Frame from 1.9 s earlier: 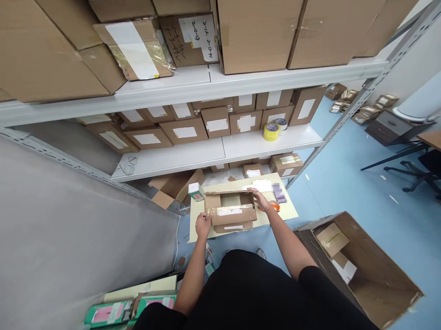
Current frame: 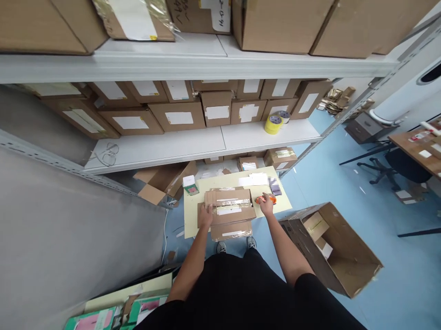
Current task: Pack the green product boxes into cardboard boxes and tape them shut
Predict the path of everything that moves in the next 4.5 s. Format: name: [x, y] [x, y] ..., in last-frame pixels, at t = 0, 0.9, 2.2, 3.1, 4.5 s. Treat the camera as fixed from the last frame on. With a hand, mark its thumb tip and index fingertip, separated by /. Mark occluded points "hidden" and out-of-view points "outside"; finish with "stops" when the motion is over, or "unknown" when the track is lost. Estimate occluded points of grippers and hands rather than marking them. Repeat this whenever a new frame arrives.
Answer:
brown cardboard box: [229, 211] [231, 209] [245, 210] [247, 209] [240, 207]
orange and blue tape dispenser: [266, 200] hidden [247, 196] [246, 196] [243, 193]
left hand: [210, 204]/[205, 204] [211, 205]/[209, 206] [241, 199]/[236, 190] [227, 194]/[226, 200] [212, 206]/[211, 207]

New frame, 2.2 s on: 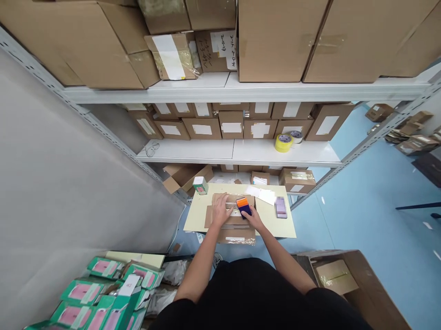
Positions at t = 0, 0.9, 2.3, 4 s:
left hand: [231, 206]/[229, 196] [217, 196]/[216, 202] [208, 207]/[209, 208] [210, 205]/[210, 206]

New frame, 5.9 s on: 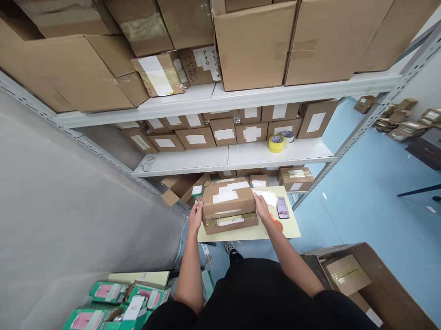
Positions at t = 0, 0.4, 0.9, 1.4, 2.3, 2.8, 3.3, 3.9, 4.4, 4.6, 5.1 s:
brown cardboard box: [229, 204] [230, 209] [228, 203] [234, 204] [234, 208] [235, 212] [230, 220] [200, 308] outside outside outside
left hand: [201, 205]/[201, 203] [215, 216]/[210, 214] [214, 219]/[203, 208] [214, 213]/[206, 203] [223, 226]/[220, 222] [218, 224]/[219, 223] [218, 244]/[220, 243] outside outside outside outside
right hand: [255, 195]/[252, 197] [250, 220]/[250, 207] [252, 215]/[254, 201] [254, 213]/[256, 198] [246, 218]/[246, 200] [240, 196]/[240, 195] [235, 204]/[232, 192] [191, 288]/[180, 278] outside outside outside

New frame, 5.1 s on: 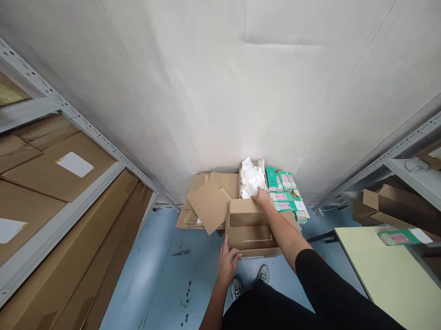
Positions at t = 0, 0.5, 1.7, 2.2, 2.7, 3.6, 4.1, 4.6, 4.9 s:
brown cardboard box: [252, 231] [254, 230] [348, 254] [433, 306] outside [439, 280] stops
green product box: [404, 237] [404, 237] [404, 237] [404, 237] [404, 237] [394, 216] [427, 239] [428, 279] [412, 276]
white packing paper: [251, 190] [260, 184] [351, 263] [434, 313] outside outside outside outside [440, 274]
left hand: [237, 253]/[240, 254] [239, 252]/[241, 252] [330, 271]/[330, 272] [399, 290]/[399, 292] unknown
right hand: [253, 196]/[258, 189] [264, 189]/[261, 187] [382, 282]/[390, 265] outside outside [425, 224]/[414, 223] outside outside outside

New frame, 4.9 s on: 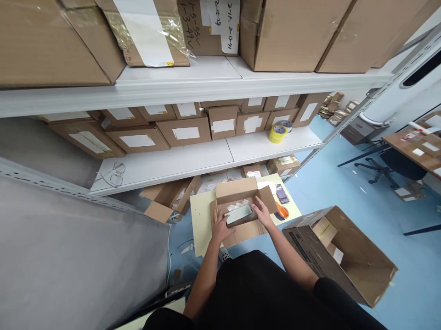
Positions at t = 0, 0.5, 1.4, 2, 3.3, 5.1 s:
brown cardboard box: [240, 211] [246, 212] outside outside outside [261, 224]
green product box: [238, 214] [243, 216] outside outside outside [257, 233]
white packing paper: [236, 207] [246, 211] outside outside hidden hidden
white packing paper: hidden hidden hidden hidden outside [257, 218]
left hand: [236, 229]/[230, 216] [239, 232]/[239, 230] outside outside outside [256, 250]/[257, 249]
right hand: [252, 204]/[254, 195] [261, 212]/[258, 200] outside outside outside [287, 223]/[283, 209]

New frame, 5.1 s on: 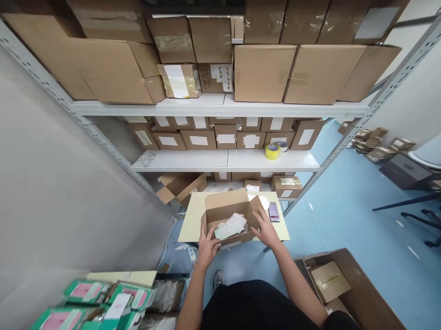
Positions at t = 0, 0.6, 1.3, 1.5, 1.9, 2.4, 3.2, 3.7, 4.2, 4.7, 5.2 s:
brown cardboard box: [229, 221] [222, 213] [222, 214] [222, 214] [225, 207] [228, 206] [230, 208] [232, 206] [231, 207] [231, 212] [232, 212]
green product box: [226, 230] [217, 215] [219, 214] [219, 214] hidden hidden hidden hidden hidden hidden hidden
white packing paper: [236, 223] [233, 216] [230, 211] [230, 211] [230, 211] [230, 211] [230, 211] [230, 211] [230, 211] hidden hidden
left hand: [219, 243]/[221, 244] [199, 214]/[194, 211] [196, 236]/[207, 218] [198, 234]/[206, 220] [206, 217]/[205, 213] [211, 217]/[208, 214] [214, 219]/[210, 215] [214, 219]/[211, 215] [214, 189]/[214, 189] [216, 207]/[210, 206] [216, 207]/[212, 207]
right hand: [252, 227]/[252, 213] [250, 224]/[256, 212] [234, 232]/[236, 220] [241, 225]/[240, 220] [246, 215]/[247, 213] [279, 209]/[284, 207] [274, 208]/[278, 205] [243, 222]/[245, 210] [245, 228]/[246, 215] [250, 219]/[253, 209] [260, 228]/[262, 227]

